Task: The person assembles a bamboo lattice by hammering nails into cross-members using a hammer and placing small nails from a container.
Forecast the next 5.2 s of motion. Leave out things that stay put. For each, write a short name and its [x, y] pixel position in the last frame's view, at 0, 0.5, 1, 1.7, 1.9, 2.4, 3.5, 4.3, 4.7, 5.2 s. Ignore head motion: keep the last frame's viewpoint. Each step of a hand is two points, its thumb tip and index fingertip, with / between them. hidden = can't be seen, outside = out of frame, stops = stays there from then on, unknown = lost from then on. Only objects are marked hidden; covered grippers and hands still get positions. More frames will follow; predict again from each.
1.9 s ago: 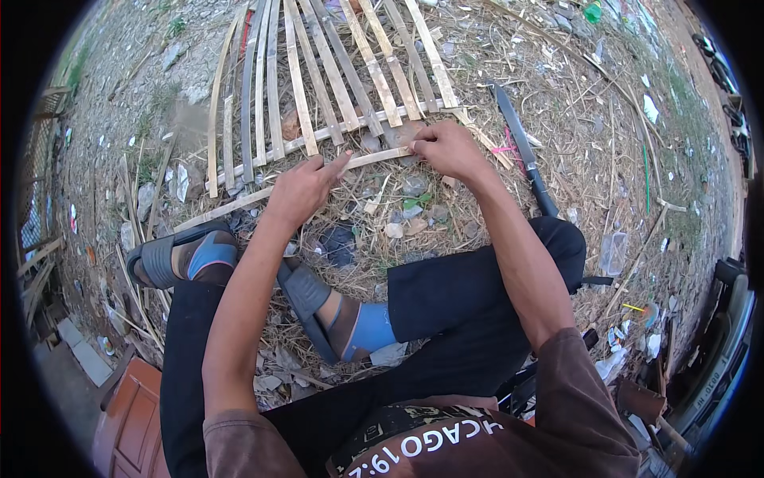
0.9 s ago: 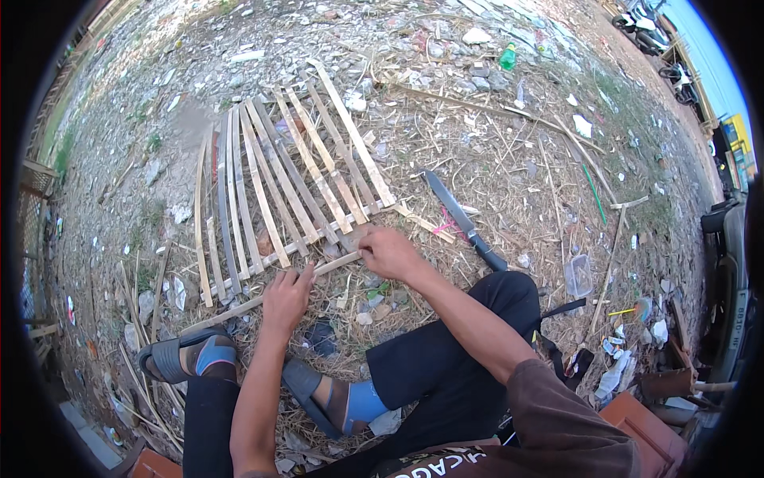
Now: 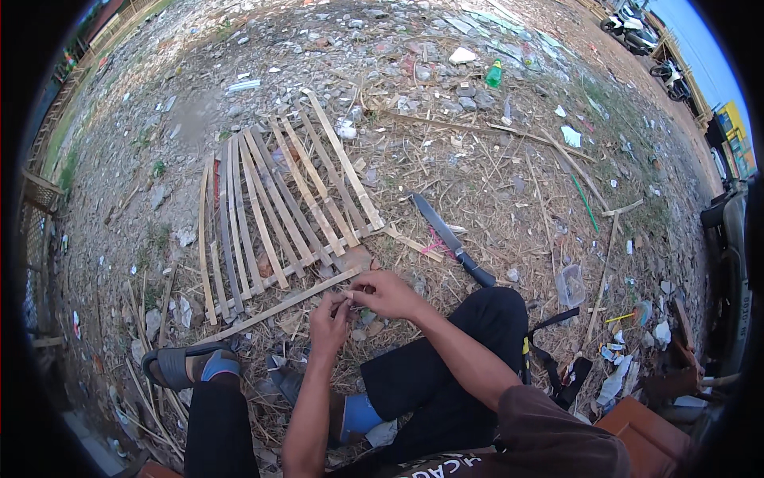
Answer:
yellow-handled claw hammer: [525, 349] [525, 349] [525, 349] [525, 349] [525, 349] [525, 349] [525, 349] [522, 346] [559, 318] [381, 288]
left hand: [348, 300]/[347, 299] [339, 280]/[336, 277] [349, 274]/[345, 268] [357, 271]/[353, 260] [359, 268]/[349, 259] [358, 267]/[351, 260] [358, 271]/[350, 252] [348, 267]/[345, 261] [358, 268]/[355, 261] [361, 263]/[358, 261]
right hand: [353, 294]/[353, 290] [364, 283]/[360, 267] [366, 276]/[362, 264] [364, 276]/[363, 262] [370, 280]/[367, 266] [368, 276]/[366, 263] [377, 278]/[373, 257] [519, 363]/[531, 353] [551, 335]/[548, 334] [396, 313]/[404, 309]

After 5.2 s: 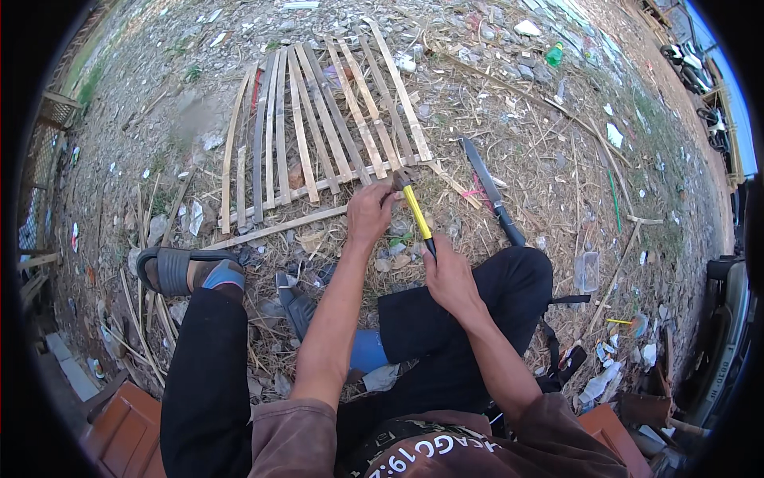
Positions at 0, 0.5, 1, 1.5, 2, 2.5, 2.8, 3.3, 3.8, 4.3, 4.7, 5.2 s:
long bamboo strip: [304, 220] [305, 219] [304, 220] [302, 220] [300, 219] [297, 220] [298, 220] [303, 220] [304, 220] [306, 222] [308, 217] [283, 190]
yellow-handled claw hammer: [419, 217] [422, 213] [419, 213] [430, 226] [419, 225] [419, 198] [409, 207] [410, 218] [428, 201] [413, 224] [458, 215] [479, 243]
left hand: [394, 194]/[390, 190] [393, 194]/[390, 191] [390, 196]/[386, 192] [391, 199]/[387, 189] [361, 209]/[361, 200] [361, 208]/[359, 199] [360, 207]/[361, 196] [362, 207]/[363, 196] [361, 208]/[361, 199] [360, 209]/[362, 198] [363, 203]/[363, 193] [357, 179]/[355, 170]
right hand: [425, 249]/[433, 246] [427, 248]/[434, 236] [424, 248]/[431, 237] [431, 257]/[437, 252] [425, 256]/[433, 250] [434, 228]/[444, 220] [429, 237]/[438, 231] [426, 244]/[435, 243] [436, 239]/[445, 240] [426, 241]/[437, 243] [459, 240]/[465, 248] [469, 258]/[470, 266]

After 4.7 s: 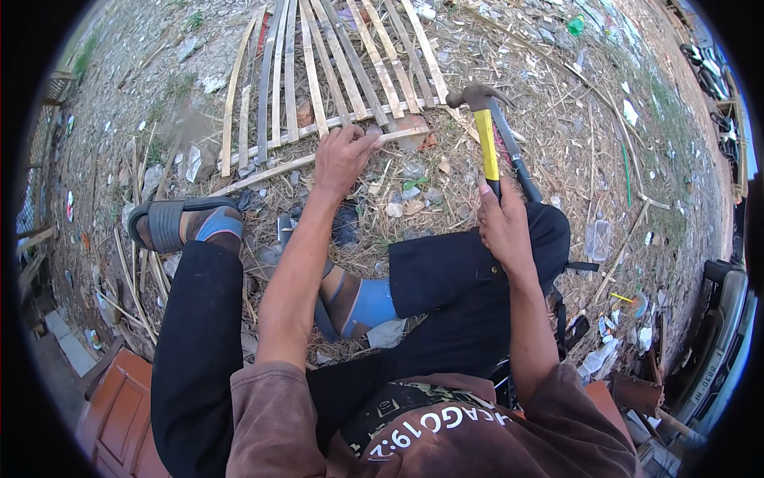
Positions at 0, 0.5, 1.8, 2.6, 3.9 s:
long bamboo strip: [315, 158] [289, 128] [273, 173] [277, 172] [281, 165]
yellow-handled claw hammer: [488, 153] [494, 189] [450, 125] [437, 137] [459, 165]
left hand: [375, 145]/[375, 135] [370, 118]/[368, 110] [357, 147]/[339, 148] [359, 147]/[342, 147] [363, 135]/[345, 137]
right hand: [480, 186]/[485, 196] [487, 208]/[486, 217] [442, 159]/[452, 168] [432, 171]/[442, 178] [472, 181]/[480, 185]

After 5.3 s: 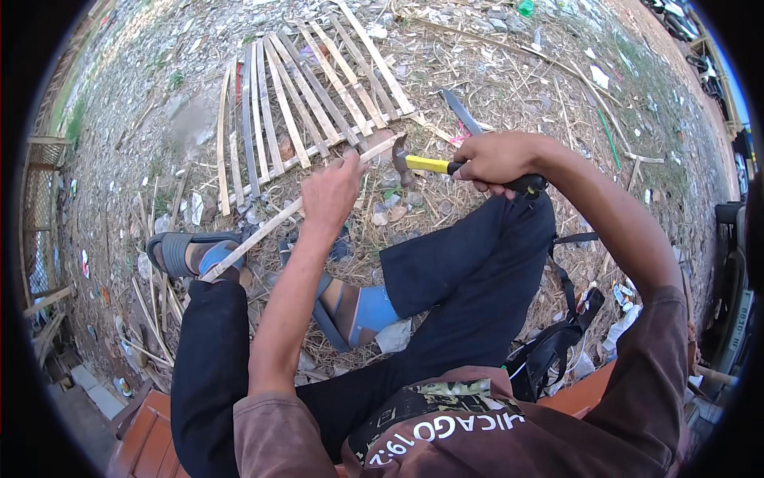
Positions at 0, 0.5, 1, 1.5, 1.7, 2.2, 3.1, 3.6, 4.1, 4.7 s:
long bamboo strip: [301, 203] [306, 202] [307, 208] [313, 213] [311, 212] [312, 212] [291, 201] [301, 190] [297, 194] [295, 194]
yellow-handled claw hammer: [451, 168] [444, 186] [447, 197] [452, 207] [451, 207] [449, 204] [445, 224] [477, 194] [469, 188] [429, 163]
left hand: [364, 165]/[352, 162] [365, 170]/[353, 167] [369, 177]/[353, 177] [379, 186]/[365, 185] [381, 183]/[362, 185] [381, 180]/[363, 185] [350, 163]/[335, 168] [369, 170]/[361, 154] [359, 165]/[355, 155] [362, 166]/[347, 165]
right hand: [458, 174]/[468, 182] [463, 204]/[466, 203] [470, 220]/[475, 210] [473, 230]/[477, 219] [472, 230]/[476, 220] [470, 228]/[475, 218] [468, 251]/[469, 237] [480, 231]/[482, 223] [474, 226]/[477, 215] [432, 196]/[439, 186]

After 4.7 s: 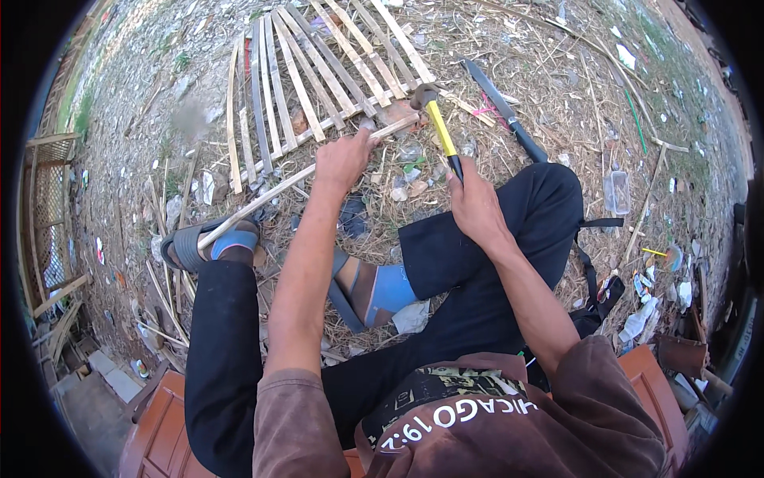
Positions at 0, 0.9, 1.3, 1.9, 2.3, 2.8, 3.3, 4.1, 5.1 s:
yellow-handled claw hammer: [444, 137] [442, 140] [424, 145] [423, 135] [421, 149] [424, 141] [419, 127] [425, 153] [421, 142]
left hand: [373, 141]/[358, 141] [368, 138]/[352, 142] [368, 140]/[351, 143] [361, 137]/[346, 147] [362, 137]/[346, 148] [355, 132]/[343, 146] [352, 133]/[342, 148] [354, 132]/[345, 148] [346, 129]/[341, 149]
right hand: [448, 172]/[455, 162] [441, 172]/[451, 175] [432, 173]/[445, 172] [427, 169]/[439, 169] [426, 181]/[439, 181] [427, 182]/[441, 177] [424, 174]/[438, 172] [429, 182]/[440, 179] [420, 183]/[432, 181]

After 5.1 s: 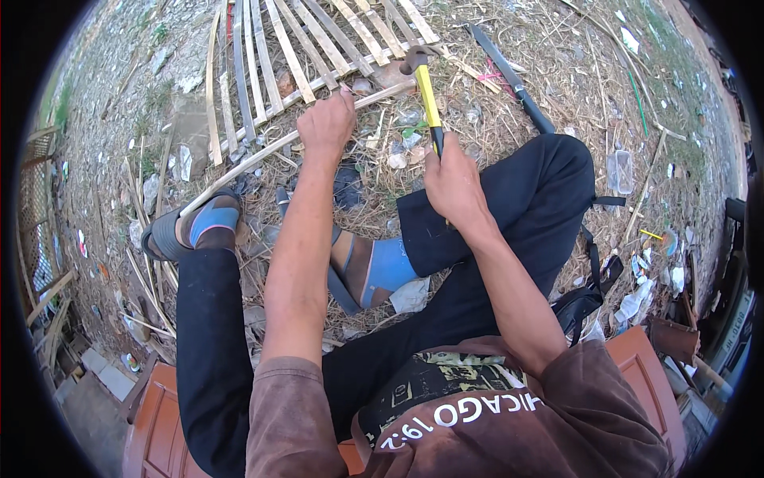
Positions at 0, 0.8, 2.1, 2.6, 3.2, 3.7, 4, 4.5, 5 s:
long bamboo strip: [292, 136] [295, 136] [304, 111] [316, 113] [313, 118] [307, 119] [310, 113] [318, 117] [319, 114]
yellow-handled claw hammer: [429, 104] [468, 88] [580, 199] [574, 185] stops
left hand: [345, 88]/[337, 111] [347, 87]/[339, 109] [365, 71]/[355, 81] [354, 92]/[347, 90] [342, 103]/[339, 99] [337, 106]/[340, 97] [342, 94]/[343, 86] [347, 102]/[348, 92] [349, 102]/[351, 92]
right hand: [429, 147]/[441, 146] [436, 138]/[449, 133] [556, 224]/[563, 223] [588, 203]/[590, 204] unknown

